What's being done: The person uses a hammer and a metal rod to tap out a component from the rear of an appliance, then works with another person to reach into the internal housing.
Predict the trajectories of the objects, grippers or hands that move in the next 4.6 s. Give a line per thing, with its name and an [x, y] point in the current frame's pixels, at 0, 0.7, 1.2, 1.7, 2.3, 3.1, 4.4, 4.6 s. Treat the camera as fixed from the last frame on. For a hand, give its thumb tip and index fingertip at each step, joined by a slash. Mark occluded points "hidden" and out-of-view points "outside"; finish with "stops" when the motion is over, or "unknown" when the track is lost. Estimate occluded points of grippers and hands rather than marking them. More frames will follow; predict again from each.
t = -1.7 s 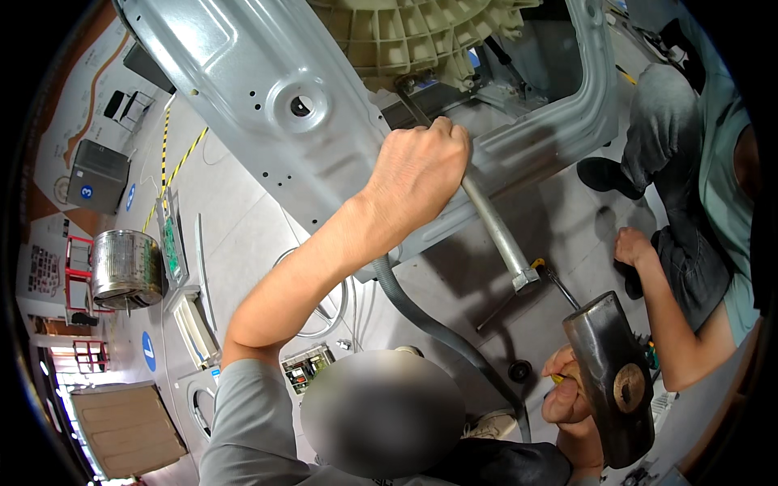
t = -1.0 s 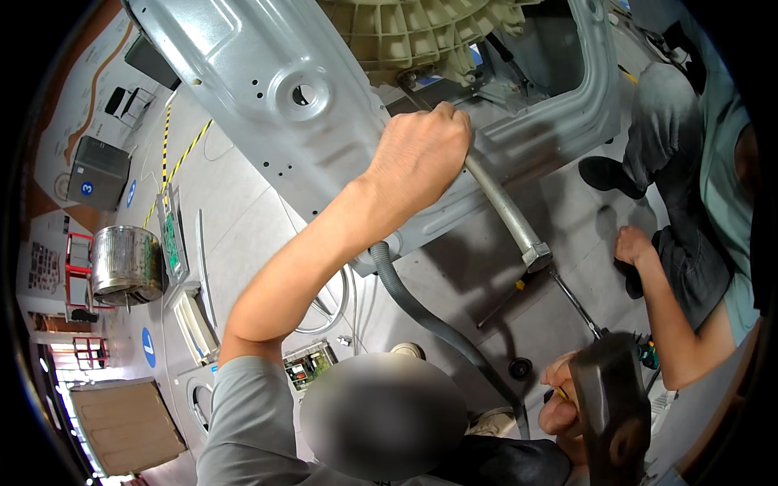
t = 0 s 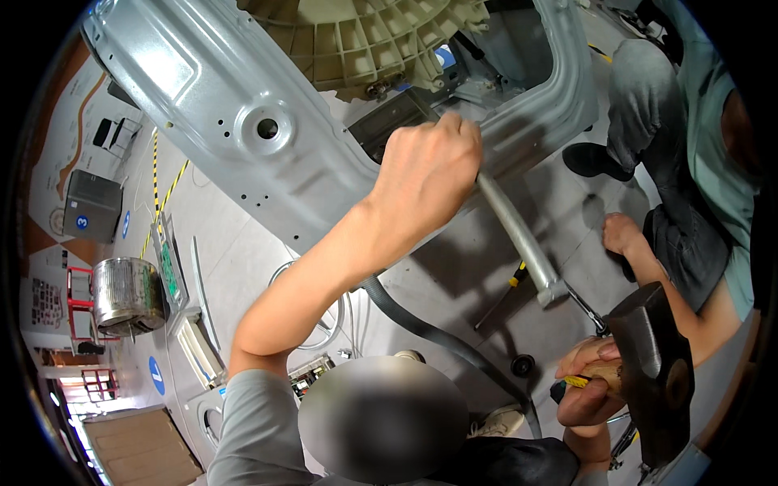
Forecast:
sledgehammer with wooden handle: [630, 374] [642, 363] [629, 361] [592, 360] [597, 374] [619, 361] [626, 295] [657, 341]
long metal rod with hex head: [485, 182] [483, 156] [486, 155] [487, 154] [477, 148] [458, 163] [466, 122] [462, 129]
left hand: [449, 161]/[459, 153] [453, 140]/[463, 131] [461, 140]/[470, 127] [457, 133]/[466, 124] [453, 136]/[464, 126] [430, 145]/[437, 128] [439, 124]/[439, 110] [436, 129]/[437, 113]
right hand: [585, 384]/[599, 345] [606, 372]/[612, 336] [579, 371]/[595, 340] [548, 380]/[562, 343] [552, 376]/[568, 338] [572, 378]/[589, 338] [567, 350]/[587, 321] [599, 364]/[601, 320]

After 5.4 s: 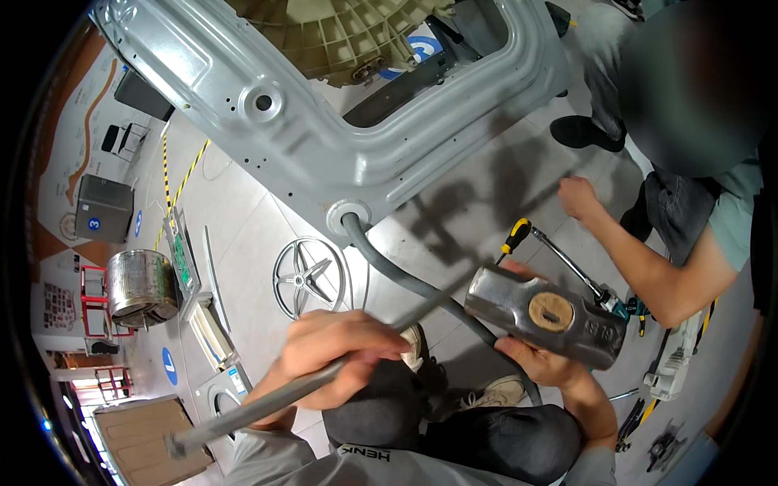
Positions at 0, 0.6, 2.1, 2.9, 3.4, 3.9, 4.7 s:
sledgehammer with wooden handle: [547, 318] [589, 328] [607, 325] [611, 302] [595, 309] [597, 313] [585, 313]
long metal rod with hex head: [334, 368] [434, 336] [472, 311] [500, 284] [490, 298] [488, 293] [473, 297]
left hand: [375, 346]/[393, 341] [383, 98]/[402, 91] [332, 74]/[344, 71] [337, 78]/[352, 71] [344, 70]/[361, 61] [360, 94]/[354, 94] [341, 99]/[340, 95]
right hand: [497, 345]/[498, 308] [543, 365]/[552, 346] [571, 360]/[585, 343] [580, 339]/[592, 329] [571, 345]/[581, 335] [570, 350]/[580, 337] [558, 352]/[571, 334]

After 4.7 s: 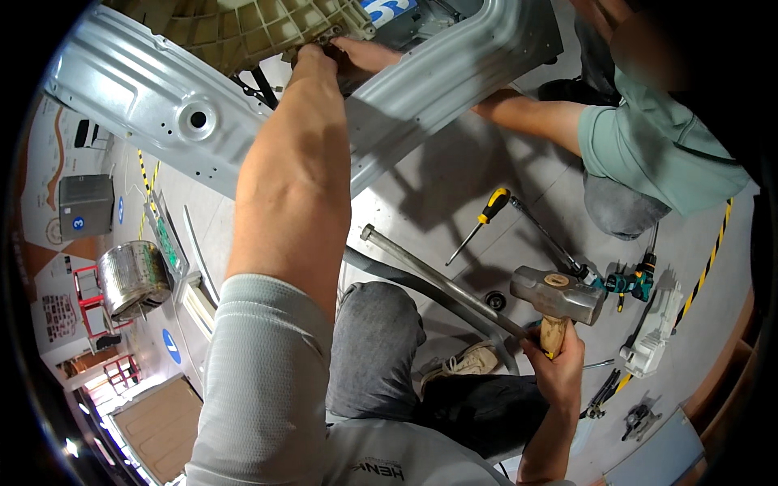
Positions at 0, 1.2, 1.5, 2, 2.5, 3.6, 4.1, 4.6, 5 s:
sledgehammer with wooden handle: [556, 309] [564, 310] [557, 317] [542, 325] [531, 322] [530, 318] [539, 324] [547, 328] [547, 329]
long metal rod with hex head: [446, 283] [454, 266] [439, 275] [420, 289] [408, 286] [405, 284] [213, 243] [215, 135] [160, 45]
left hand: [313, 65]/[312, 61] [279, 63]/[260, 45] [343, 254]/[351, 222] [385, 271]/[423, 269] [378, 273]/[409, 266] [389, 277]/[408, 267] [110, 266]/[125, 230] [74, 171]/[90, 156] [121, 56]/[133, 20]
right hand: [526, 343]/[540, 326] [522, 345]/[540, 326] [516, 353]/[535, 332] [501, 364]/[519, 344] [493, 361]/[511, 343] [492, 358]/[511, 338] [495, 360]/[517, 333] [499, 364]/[518, 336] [503, 362]/[522, 340]

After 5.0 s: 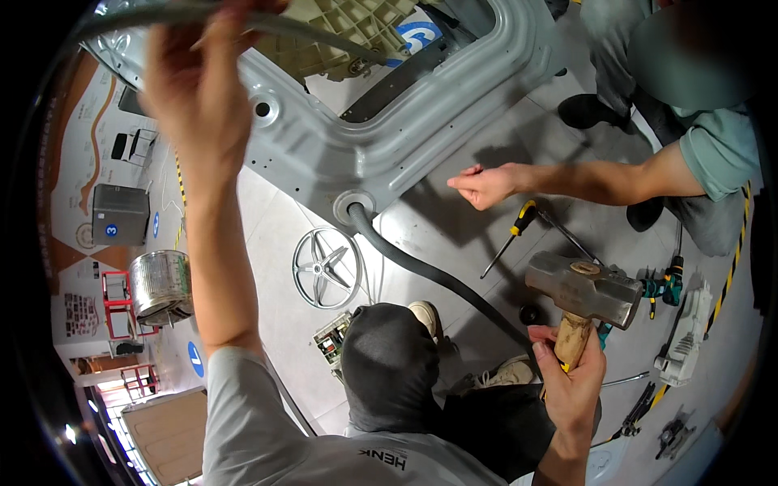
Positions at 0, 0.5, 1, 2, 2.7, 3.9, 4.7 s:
sledgehammer with wooden handle: [579, 306] [583, 312] [584, 304] [592, 315] [561, 291] [559, 262] [595, 327]
long metal rod with hex head: [249, 19] [410, 81] [427, 102] [416, 104] stops
left hand: [220, 17]/outside [410, 102]/[425, 82] [436, 127]/[444, 108] [443, 121]/[437, 111] [463, 113]/[433, 116] [457, 101]/[428, 110] [455, 103]/[427, 114]
right hand: [538, 345]/[555, 321] [543, 350]/[557, 326] [546, 342]/[559, 323] [544, 347]/[559, 337] [499, 309]/[521, 295] [490, 259]/[499, 268] [518, 285]/[523, 293]

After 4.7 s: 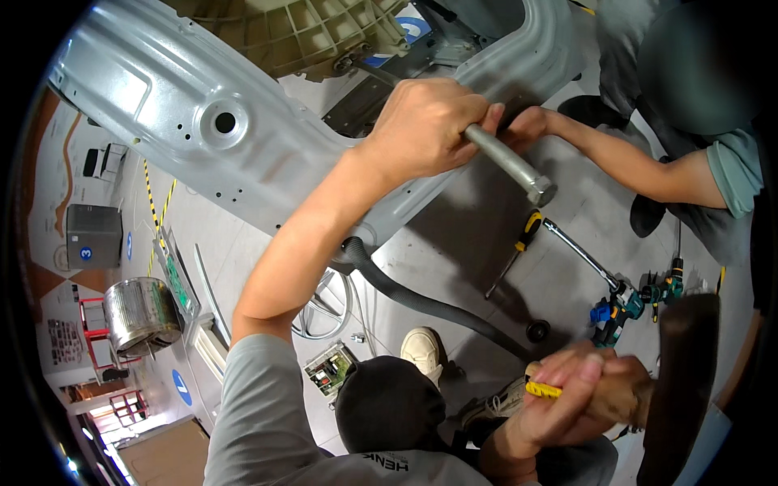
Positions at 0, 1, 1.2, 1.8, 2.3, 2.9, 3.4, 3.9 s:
sledgehammer with wooden handle: [663, 396] [633, 329] [637, 324] [666, 347] [694, 371] [691, 383] [712, 374] [693, 304]
long metal rod with hex head: [444, 115] [453, 115] [470, 122] [453, 81] [457, 80] [458, 74] [456, 72] [477, 70]
left hand: [493, 112]/[457, 125] [504, 111]/[463, 124] [517, 118]/[476, 131] [508, 76]/[460, 90] [500, 81]/[459, 88] [502, 74]/[461, 83] [499, 65]/[462, 81] [509, 70]/[489, 75]
right hand: [585, 354]/[586, 359] [561, 318]/[574, 314] [566, 316]/[579, 311] unknown

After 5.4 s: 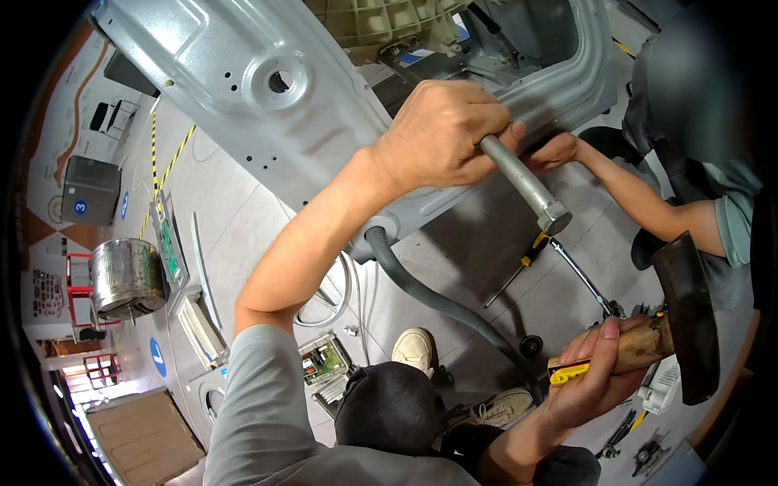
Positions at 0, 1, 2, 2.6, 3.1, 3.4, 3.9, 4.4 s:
sledgehammer with wooden handle: [666, 330] [633, 430] [613, 372] [623, 379] [598, 327] [684, 373] [698, 434] hidden
long metal rod with hex head: [472, 129] [469, 117] [464, 132] [465, 130] [464, 113] [543, 166] [660, 306] [633, 438]
left hand: [512, 129]/[475, 137] [516, 107]/[475, 120] [507, 127]/[470, 140] [509, 132]/[473, 139] [511, 119]/[475, 123] [581, 168]/[547, 169] unknown
right hand: [614, 320]/[618, 322] [557, 369]/[573, 368] [540, 359]/[566, 340] [556, 363]/[578, 349] [528, 331]/[551, 323] [605, 351]/[640, 325] unknown

